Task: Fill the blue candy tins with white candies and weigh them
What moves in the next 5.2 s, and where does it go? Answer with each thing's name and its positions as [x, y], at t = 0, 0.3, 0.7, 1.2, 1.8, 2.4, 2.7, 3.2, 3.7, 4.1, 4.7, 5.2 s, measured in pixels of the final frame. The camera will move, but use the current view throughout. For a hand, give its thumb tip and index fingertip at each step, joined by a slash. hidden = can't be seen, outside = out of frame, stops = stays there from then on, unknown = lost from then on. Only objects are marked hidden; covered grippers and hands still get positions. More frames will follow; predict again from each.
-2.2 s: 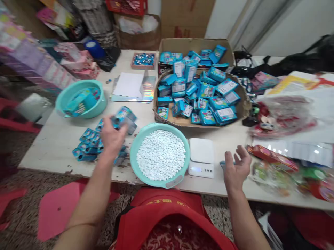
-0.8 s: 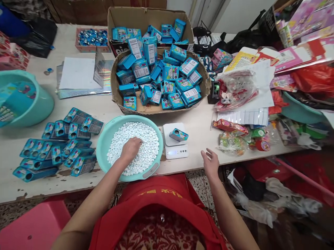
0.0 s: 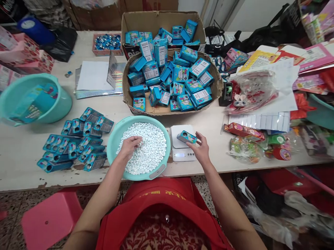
blue candy tin: [187, 138] [190, 136] [160, 148] [149, 151] [159, 148] [157, 147] [188, 137] stops
blue candy tin: hidden hidden hidden hidden hidden hidden hidden [198, 95] [212, 86] [223, 145] [220, 153] [223, 159]
left hand: [142, 138]/[142, 139] [146, 142]/[142, 146] [127, 130]/[131, 140] [121, 132]/[131, 139] [149, 138]/[150, 141] [143, 136]/[149, 131] [136, 134]/[136, 133] [138, 133]/[138, 134] [146, 132]/[146, 132] [160, 135]/[160, 135] [153, 138]/[151, 141] [184, 131]/[189, 133]
right hand: [188, 142]/[195, 133] [187, 137]/[192, 133] [155, 152]/[158, 144] [143, 155]/[146, 148] [154, 152]/[158, 144] [154, 153]/[158, 145] [185, 139]/[190, 135] [190, 98]/[202, 91] [213, 87]/[211, 85] [228, 152]/[229, 141] [223, 159]/[224, 152] [225, 164]/[226, 160]

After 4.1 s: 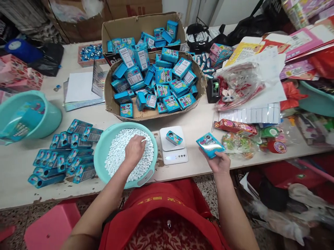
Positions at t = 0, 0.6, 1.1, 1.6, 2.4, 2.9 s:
blue candy tin: [174, 138] [174, 138] [174, 138] [174, 138] [176, 137] [136, 134]
blue candy tin: [210, 145] [209, 154] [213, 159] [205, 157] [203, 159] [203, 159]
left hand: [146, 141]/[147, 141] [138, 145]/[137, 148] [169, 135]/[175, 136] [157, 137]/[158, 138] [173, 138]/[176, 133] [133, 139]/[128, 130]
right hand: [216, 152]/[216, 141] [213, 159]/[214, 152] [216, 164]/[217, 160] [207, 160]/[211, 159] [174, 174]/[173, 171] [142, 186]/[141, 184]

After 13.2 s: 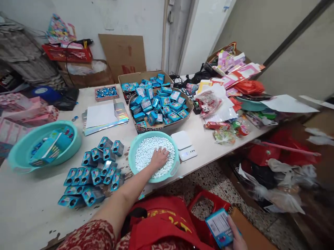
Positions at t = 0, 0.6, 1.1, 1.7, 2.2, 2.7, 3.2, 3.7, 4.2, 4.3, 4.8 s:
blue candy tin: hidden [185, 147] [175, 148] [164, 147] [164, 145] [163, 141] [163, 140] [166, 140] [173, 139] [173, 140] [164, 145]
left hand: [168, 157]/[169, 153] [155, 146]/[154, 149] [147, 142]/[151, 143] [151, 132]/[151, 136] [150, 130]/[150, 136] [150, 127]/[152, 134] [146, 126]/[153, 132] [146, 138]/[148, 142] [161, 148]/[158, 150] [157, 144]/[156, 148] [150, 132]/[152, 138]

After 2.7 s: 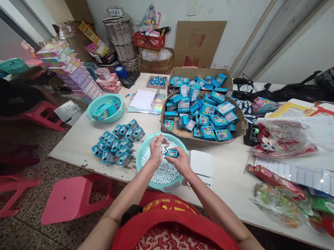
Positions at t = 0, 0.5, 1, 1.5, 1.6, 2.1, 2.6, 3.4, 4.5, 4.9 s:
blue candy tin: [171, 153] [171, 154] [175, 156] [184, 160] [183, 161] [171, 159] [173, 157] [171, 157] [204, 159] [205, 160]
left hand: [163, 134]/[164, 141] [160, 131]/[165, 140] [159, 140]/[159, 145] [171, 156]/[167, 157] [169, 151]/[165, 154] [162, 139]/[162, 144] [163, 135]/[164, 144] [166, 136]/[166, 142] [173, 158]/[172, 156] [169, 151]/[167, 152]
right hand: [165, 155]/[169, 151] [165, 154]/[169, 150] [169, 157]/[173, 151] [177, 161]/[182, 156] [177, 162]/[182, 157] [166, 160]/[170, 155] [166, 158]/[170, 153] [165, 157]/[169, 151] [207, 152]/[215, 149] [205, 120]/[207, 122]

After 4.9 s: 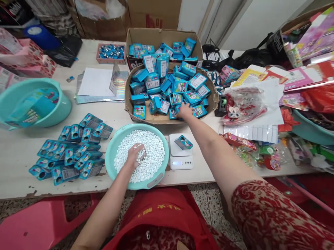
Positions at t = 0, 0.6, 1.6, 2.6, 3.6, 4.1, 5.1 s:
blue candy tin: [176, 111] [165, 149] [144, 151] [152, 154] [148, 158] [145, 157] [144, 154]
left hand: [144, 145]/[143, 146] [137, 138]/[137, 142] [128, 133]/[129, 139] [130, 133]/[132, 135] [131, 142]/[131, 145] [129, 137]/[129, 142] [124, 133]/[133, 145]
right hand: [178, 100]/[180, 102] [162, 152]/[165, 141] [141, 157]/[142, 147] [146, 158]/[150, 147] [146, 161]/[147, 153] [143, 160]/[144, 152] [141, 158]/[143, 149]

